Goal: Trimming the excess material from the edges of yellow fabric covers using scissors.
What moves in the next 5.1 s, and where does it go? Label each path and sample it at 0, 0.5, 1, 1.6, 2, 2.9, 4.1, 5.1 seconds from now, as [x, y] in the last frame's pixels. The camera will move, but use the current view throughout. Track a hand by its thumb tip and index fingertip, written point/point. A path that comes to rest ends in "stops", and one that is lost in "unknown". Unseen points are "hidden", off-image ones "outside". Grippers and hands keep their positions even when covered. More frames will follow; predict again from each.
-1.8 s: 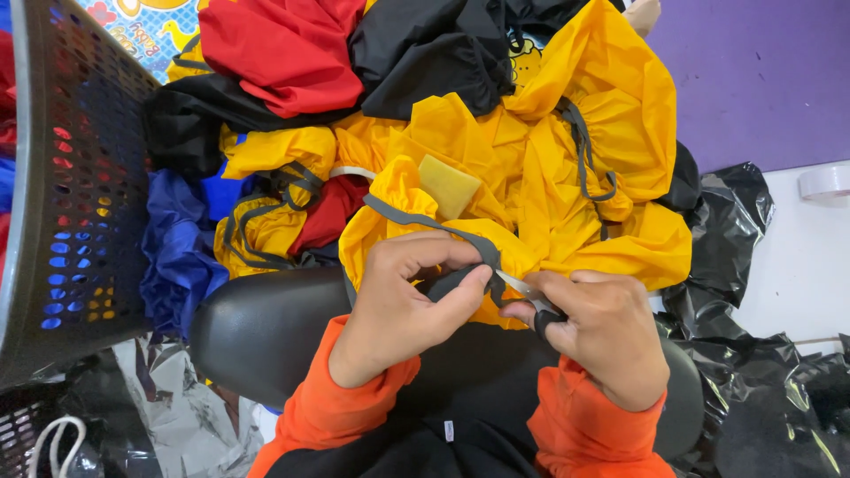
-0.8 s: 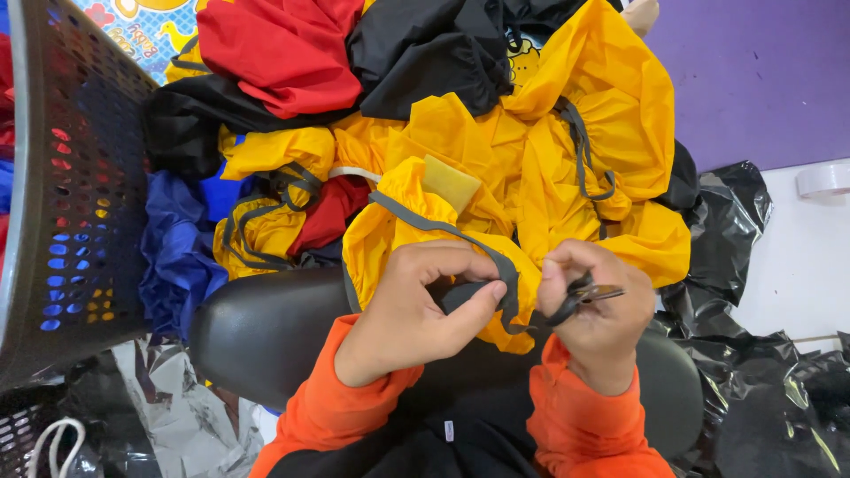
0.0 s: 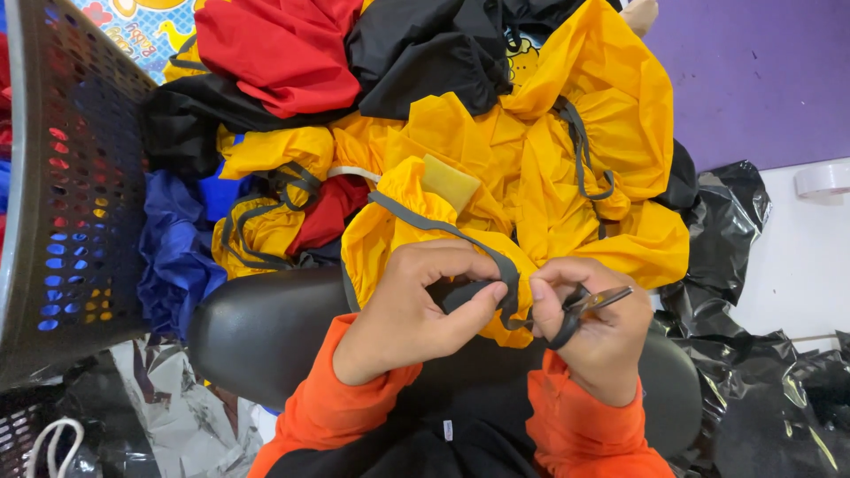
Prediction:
black-handled scissors: [582, 305] [572, 300] [538, 300] [537, 299] [537, 296] [573, 294] [631, 312] [588, 301]
yellow fabric cover with grey elastic trim: [445, 242] [446, 238] [442, 236] [442, 235] [443, 235] [459, 235] [497, 258] [489, 242]
left hand: [493, 289]/[506, 289] [485, 275]/[491, 280] [480, 274]/[489, 280] [482, 277]/[491, 280] [483, 277]/[489, 280] [502, 289]/[494, 257] [482, 255]/[496, 278] [484, 257]/[485, 275]
right hand: [536, 280]/[539, 276] [520, 292]/[541, 261] [500, 323]/[520, 288] [499, 315]/[517, 286] [506, 303]/[518, 286] [529, 270]/[542, 253] [552, 338]/[576, 294] [531, 292]/[552, 265]

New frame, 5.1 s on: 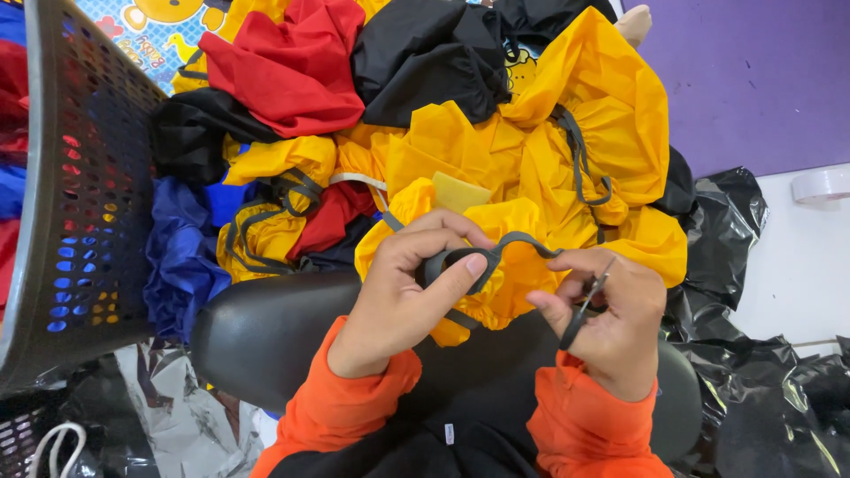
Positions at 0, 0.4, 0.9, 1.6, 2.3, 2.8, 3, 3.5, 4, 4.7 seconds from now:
black-handled scissors: [584, 304] [539, 293] [532, 284] [542, 283] [530, 297] [528, 299] [529, 298] [609, 319] [534, 308] [562, 307]
yellow fabric cover with grey elastic trim: [485, 246] [480, 238] [476, 226] [476, 227] [474, 227] [479, 232] [481, 230] [479, 230] [475, 230] [482, 231]
left hand: [480, 260]/[482, 277] [482, 272]/[479, 295] [496, 278]/[485, 295] [499, 280]/[486, 292] [495, 280]/[485, 294] [504, 286]/[492, 297] [501, 287]/[489, 298] [498, 282]/[486, 292] [518, 282]/[501, 292] [509, 286]/[494, 299]
right hand: [528, 295]/[549, 269] [507, 292]/[541, 287] [516, 293]/[531, 275] [517, 286]/[539, 279] [505, 308]/[536, 301] [512, 308]/[541, 313] [511, 307]/[538, 312] [540, 277]/[568, 268] [535, 253]/[524, 258] [521, 271]/[527, 261]

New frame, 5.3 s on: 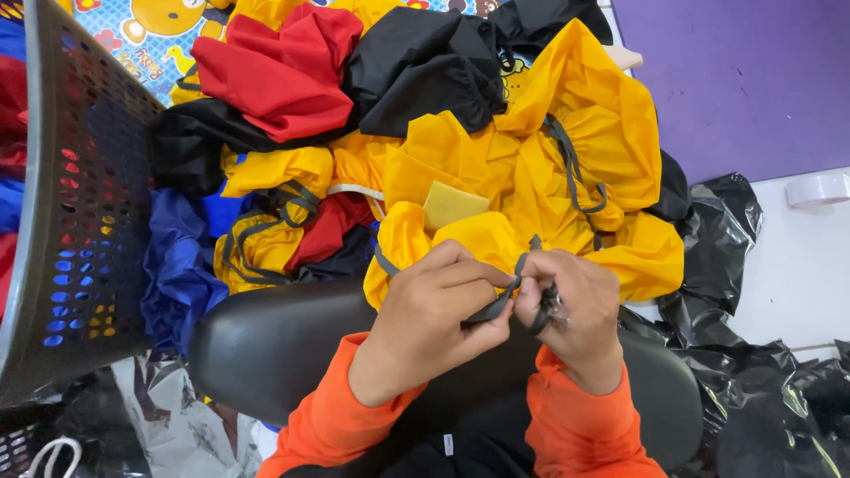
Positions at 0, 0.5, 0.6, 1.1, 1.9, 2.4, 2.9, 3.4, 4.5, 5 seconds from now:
black-handled scissors: [549, 308] [565, 329] [562, 332] [592, 315] [543, 325] [593, 315] [596, 318] [634, 304] [749, 271] [583, 315]
yellow fabric cover with grey elastic trim: [469, 243] [472, 244] [471, 244] [469, 246] [470, 244] [472, 248] [482, 285] [499, 284] [562, 249] [491, 240]
left hand: [513, 303]/[494, 307] [503, 309]/[493, 312] [503, 308]/[492, 310] [502, 300]/[485, 313] [511, 305]/[497, 313] [500, 308]/[488, 318] [507, 313]/[508, 276] [499, 322]/[496, 265] [473, 278]/[494, 243] [499, 280]/[524, 277]
right hand: [522, 273]/[516, 271] [514, 292]/[521, 282] [513, 290]/[518, 282] [554, 271]/[551, 270] [521, 276]/[516, 277] [535, 279]/[553, 262] [536, 308]/[551, 318] [573, 277]/[584, 292] [741, 231]/[730, 252] [512, 302]/[542, 264]

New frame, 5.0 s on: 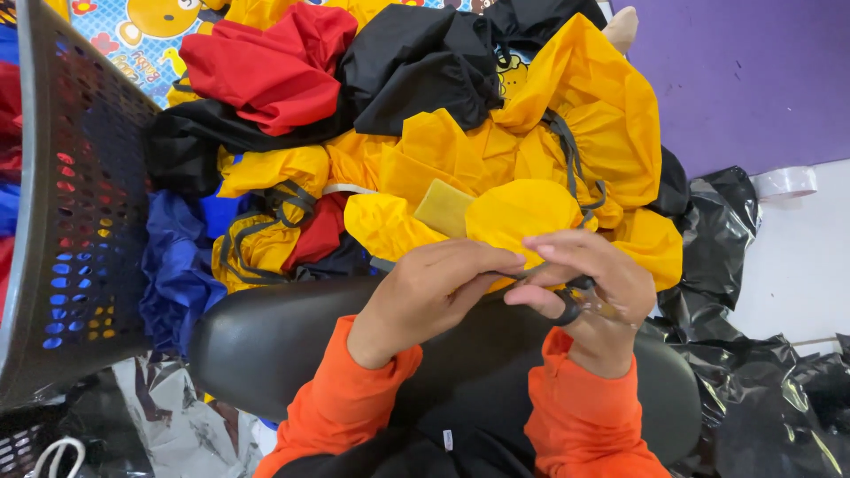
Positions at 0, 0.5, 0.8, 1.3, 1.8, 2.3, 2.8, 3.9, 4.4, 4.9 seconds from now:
black-handled scissors: [580, 303] [557, 273] [521, 269] [518, 268] [700, 264] [677, 244] [690, 235] [581, 271] [631, 279] [520, 299]
yellow fabric cover with grey elastic trim: [489, 230] [481, 227] [467, 224] [468, 226] [501, 246] [503, 269] [517, 260] [446, 223] [499, 241] [440, 221]
left hand: [496, 270]/[521, 265] [517, 290]/[527, 247] [520, 257]/[523, 233] [526, 289]/[526, 249] [416, 257]/[410, 200] [418, 268]/[400, 301] [432, 280]/[470, 251] [399, 204]/[298, 140] [438, 240]/[428, 209] [478, 263]/[495, 251]
right hand: [510, 291]/[540, 253] [513, 268]/[545, 258] [496, 267]/[511, 251] [506, 269]/[508, 272] [638, 263]/[651, 253] [628, 240]/[640, 233] [647, 222]/[663, 218] [542, 249]/[559, 243] [596, 223]/[618, 239] [478, 271]/[491, 270]

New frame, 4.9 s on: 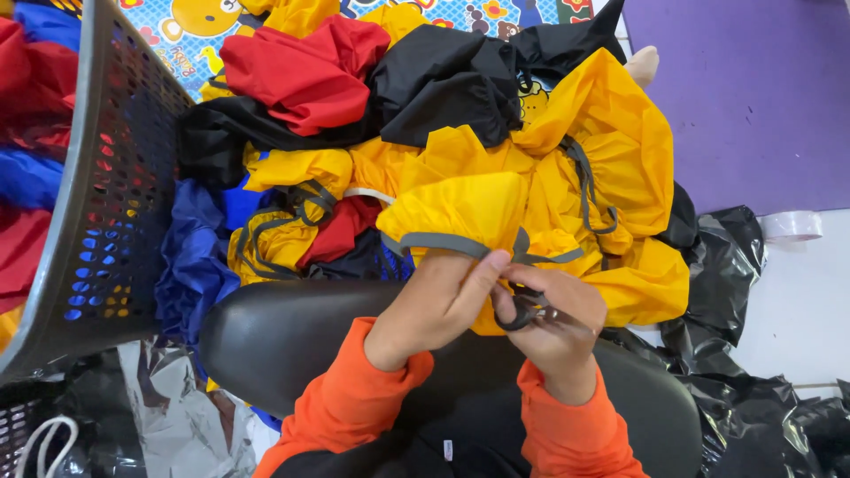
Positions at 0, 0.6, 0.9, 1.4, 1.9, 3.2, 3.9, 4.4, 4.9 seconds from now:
black-handled scissors: [534, 307] [565, 288] [580, 309] [635, 316] [567, 321] [577, 299] [557, 323] [545, 314] [544, 312]
yellow fabric cover with grey elastic trim: [461, 226] [444, 212] [472, 232] [464, 226] [474, 234] [477, 236] [471, 235] [471, 231] [466, 228]
left hand: [497, 268]/[512, 259] [449, 252]/[474, 219] [510, 269]/[511, 280] [443, 257]/[471, 235] [451, 292]/[469, 223] [514, 296]/[508, 260] [493, 286]/[489, 264] [493, 291]/[488, 276] [493, 294]/[494, 279]
right hand: [494, 277]/[506, 277] [527, 257]/[539, 262] [537, 255]/[552, 268] [552, 279]/[580, 274] [495, 316]/[511, 290] [521, 299]/[530, 298] [512, 351]/[555, 299] [523, 325]/[558, 289] [521, 317]/[558, 288]

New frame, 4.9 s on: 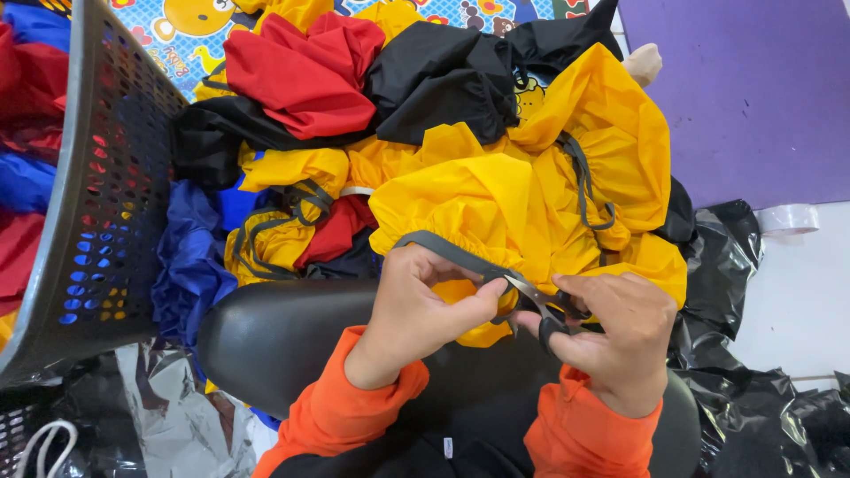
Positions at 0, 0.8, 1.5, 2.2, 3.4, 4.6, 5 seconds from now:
black-handled scissors: [545, 309] [546, 320] [535, 327] [550, 323] [534, 303] [554, 309] [581, 314]
yellow fabric cover with grey elastic trim: [465, 226] [466, 238] [462, 248] [459, 243] [487, 259] [482, 259] [487, 264]
left hand: [492, 292]/[494, 277] [491, 310]/[492, 297] [483, 324]/[481, 308] [478, 305]/[480, 286] [471, 310]/[494, 277] [473, 313]/[476, 292] [481, 303]/[478, 281]
right hand: [521, 314]/[558, 286] [517, 347]/[552, 295] [515, 333]/[552, 302] [507, 337]/[560, 295] [509, 317]/[551, 285] [515, 307]/[552, 294] [533, 320]/[593, 290]

